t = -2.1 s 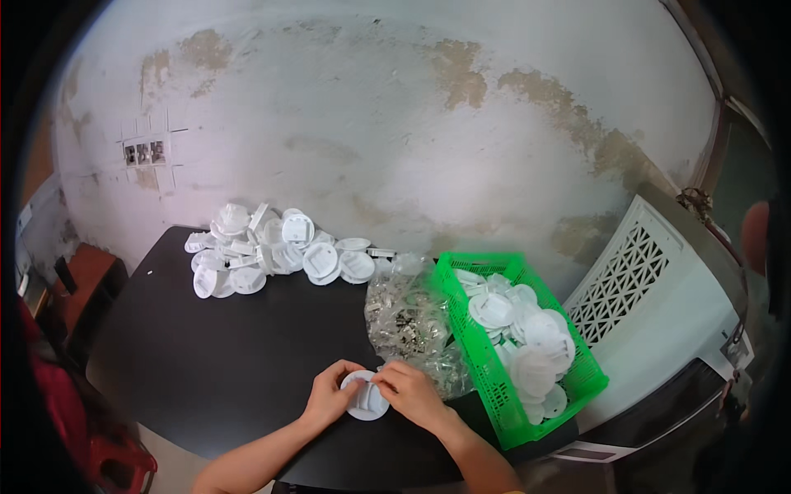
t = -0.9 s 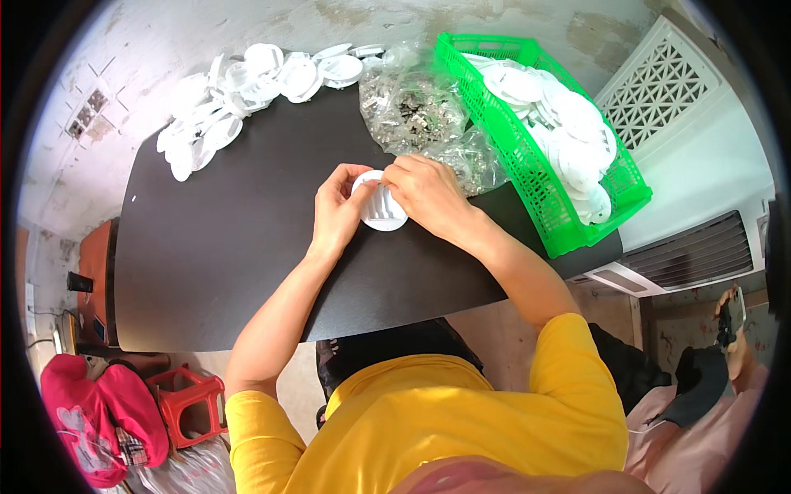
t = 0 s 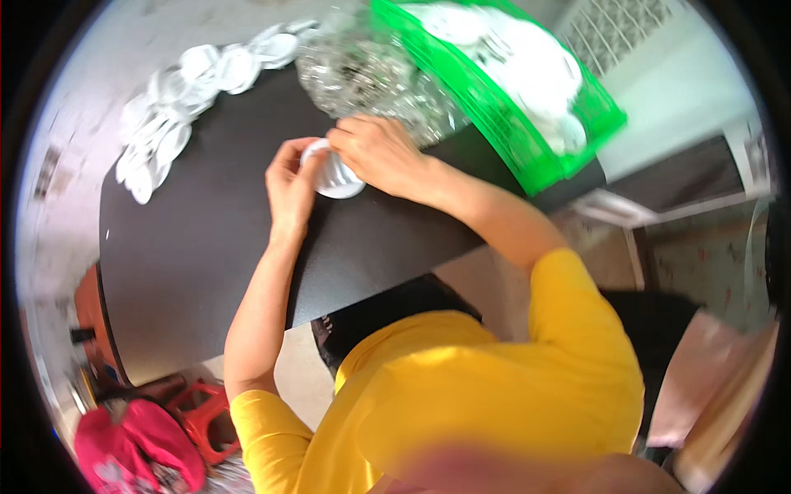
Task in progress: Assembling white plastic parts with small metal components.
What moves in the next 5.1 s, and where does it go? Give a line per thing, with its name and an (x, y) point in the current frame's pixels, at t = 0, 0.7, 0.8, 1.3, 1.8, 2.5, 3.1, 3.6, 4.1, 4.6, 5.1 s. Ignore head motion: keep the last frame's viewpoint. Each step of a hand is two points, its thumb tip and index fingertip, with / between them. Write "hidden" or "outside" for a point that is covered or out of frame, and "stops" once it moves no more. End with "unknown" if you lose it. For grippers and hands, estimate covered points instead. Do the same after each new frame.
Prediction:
round white plastic battery holder: (334, 169) (332, 166) (327, 164) (333, 157) (333, 161) (318, 169) (309, 159) (315, 165) (320, 166) stops
right hand: (344, 151)/(343, 145) (342, 146)/(345, 142) (341, 147)/(341, 142) (344, 135)/(343, 129) (341, 137)/(343, 127) (335, 146)/(330, 137) (340, 144)/(339, 132) (339, 152)/(326, 139) (342, 156)/(333, 148) (341, 151)/(333, 142) (337, 154)/(328, 144)

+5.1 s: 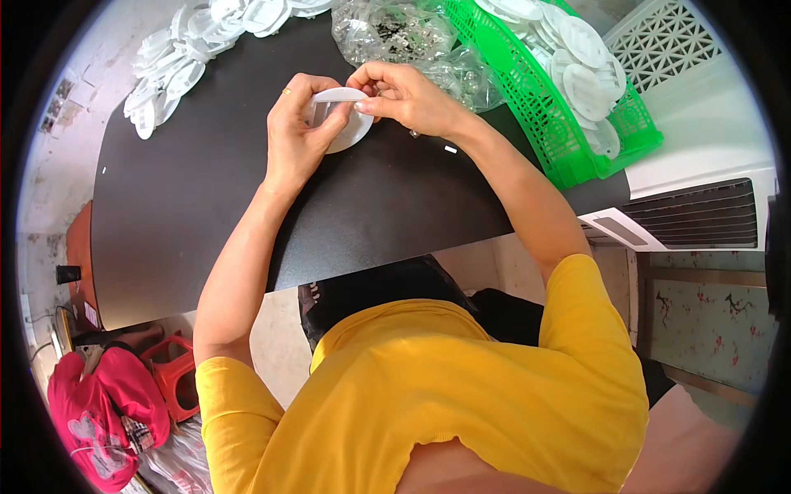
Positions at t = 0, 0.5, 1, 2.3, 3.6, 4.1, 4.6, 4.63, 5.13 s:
round white plastic battery holder: (340, 117) (340, 120) (337, 118) (345, 122) (356, 109) (502, 87) (620, 97) stops
left hand: (348, 104)/(336, 92) (348, 106)/(337, 94) (346, 108)/(334, 99) (351, 105)/(339, 95) (321, 87)/(340, 78) (337, 90)/(343, 85) (341, 97)/(347, 93) (341, 98)/(347, 93) (331, 91)/(335, 82)
right hand: (357, 107)/(348, 96) (357, 111)/(350, 100) (357, 108)/(349, 95) (368, 99)/(357, 91) (373, 77)/(372, 79) (589, 42)/(593, 43) (528, 79)/(543, 74) (529, 77)/(544, 72) (431, 59)/(415, 44)

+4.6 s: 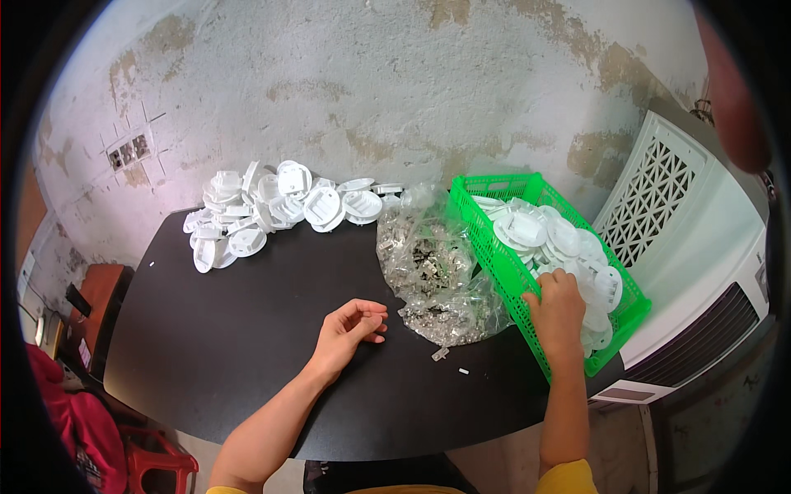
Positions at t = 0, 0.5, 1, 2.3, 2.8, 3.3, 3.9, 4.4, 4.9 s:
round white plastic battery holder: (321, 205) (321, 205) (328, 205) (389, 316) (390, 321) (386, 327) (393, 330) stops
small metal contact plate: hidden hidden hidden (430, 276) (435, 271) (420, 282) (417, 273) (412, 295) (393, 294)
left hand: (379, 316)/(384, 311) (371, 306)/(375, 298) (319, 213)/(333, 181) (374, 314)/(379, 298) (377, 320)/(381, 304) (373, 322)/(366, 304) (405, 282)/(403, 275) (407, 283)/(410, 283) (396, 301)/(391, 290)
right hand: (530, 295)/(542, 289) (452, 281)/(441, 266) (446, 285)/(438, 274) (434, 280)/(430, 271) (438, 279)/(436, 269) (425, 291)/(420, 279) (430, 287)/(421, 268) (421, 291)/(420, 288) (399, 312)/(400, 296)

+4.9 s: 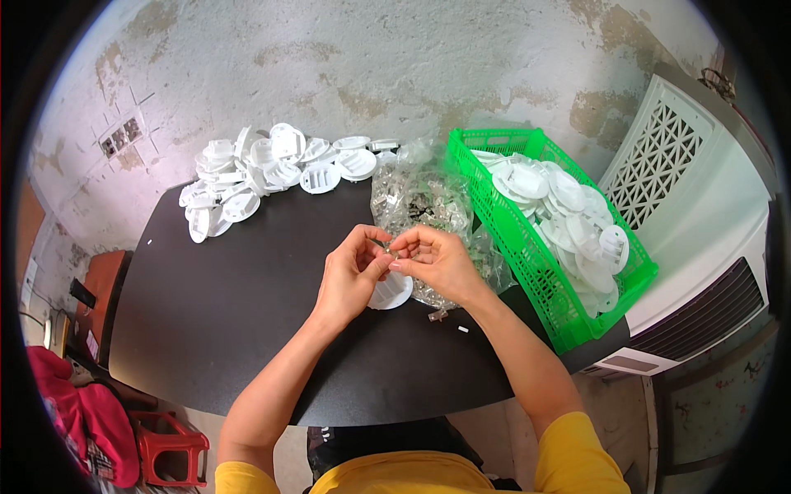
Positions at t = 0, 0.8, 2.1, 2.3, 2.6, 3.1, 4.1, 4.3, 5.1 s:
small metal contact plate: (387, 249) (390, 267) (378, 270) (381, 269) (381, 270) hidden hidden hidden hidden
left hand: (391, 256)/(386, 245) (368, 288)/(367, 265) (362, 285)/(375, 262) (361, 281)/(373, 261) (365, 279)/(376, 262) (368, 272)/(373, 263) stops
right hand: (394, 267)/(395, 251) (395, 274)/(392, 262) (392, 275)/(383, 266) (392, 266)/(384, 254) (386, 266)/(388, 256) (381, 268)/(381, 255) stops

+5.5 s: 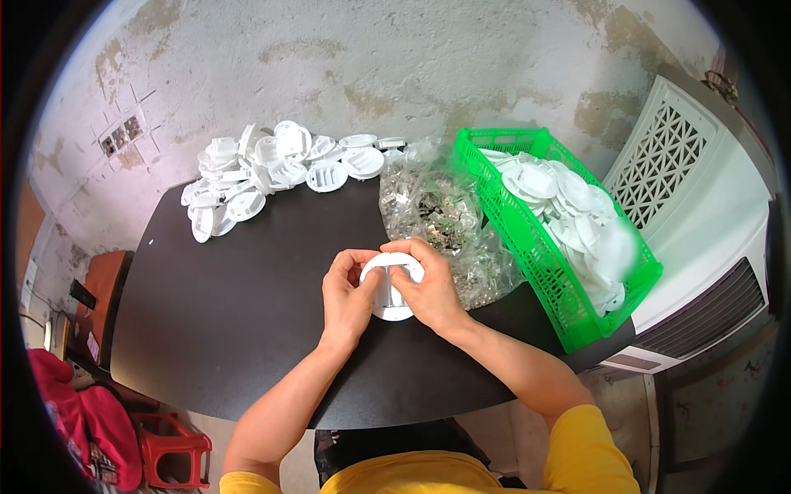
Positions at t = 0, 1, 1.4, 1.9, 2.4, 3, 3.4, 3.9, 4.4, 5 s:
round white plastic battery holder: (392, 285) (385, 282) (388, 284) (385, 272) (386, 271) (371, 278) (391, 294) (392, 296) (397, 302) (396, 295)
left hand: (378, 269)/(378, 261) (370, 268)/(372, 258) (377, 272)/(374, 260) (383, 276)/(380, 269) (379, 275)/(380, 267) (363, 263)/(355, 256) (385, 280)/(379, 272) (386, 282)/(380, 275) (393, 285)/(387, 279) (390, 279)/(385, 273)
right hand: (396, 269)/(389, 251) (390, 266)/(381, 249) (392, 268)/(386, 256) (397, 278)/(393, 258) (400, 278)/(395, 262) (438, 280)/(432, 274) (444, 279)/(439, 274) (438, 274)/(438, 275) (439, 279)/(440, 276) (437, 257)/(433, 255)

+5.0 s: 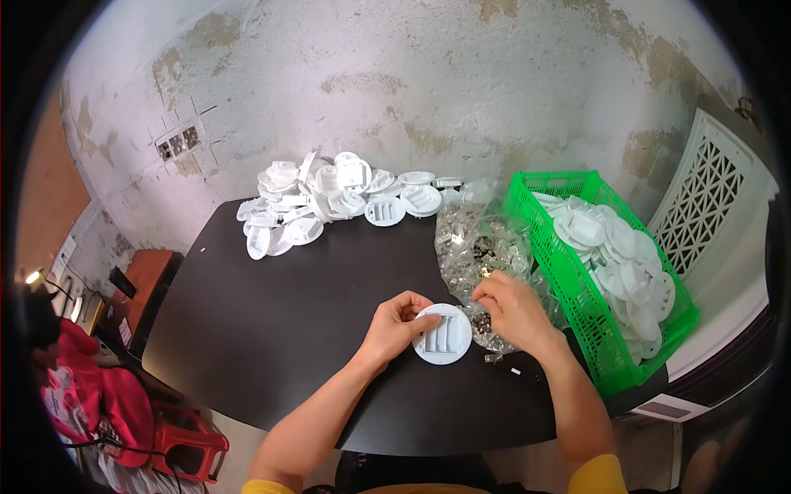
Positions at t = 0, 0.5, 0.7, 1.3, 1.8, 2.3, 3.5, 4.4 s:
small metal contact plate: hidden hidden (467, 299) (460, 300) (450, 304) (450, 301) (448, 315) (446, 317)
right hand: (485, 300)/(481, 298) (479, 303)/(475, 302) (476, 302)/(475, 297) (470, 298)/(469, 296) (462, 301)/(462, 298) (456, 305)/(451, 299) (456, 314)/(455, 310) (455, 313)/(457, 311)

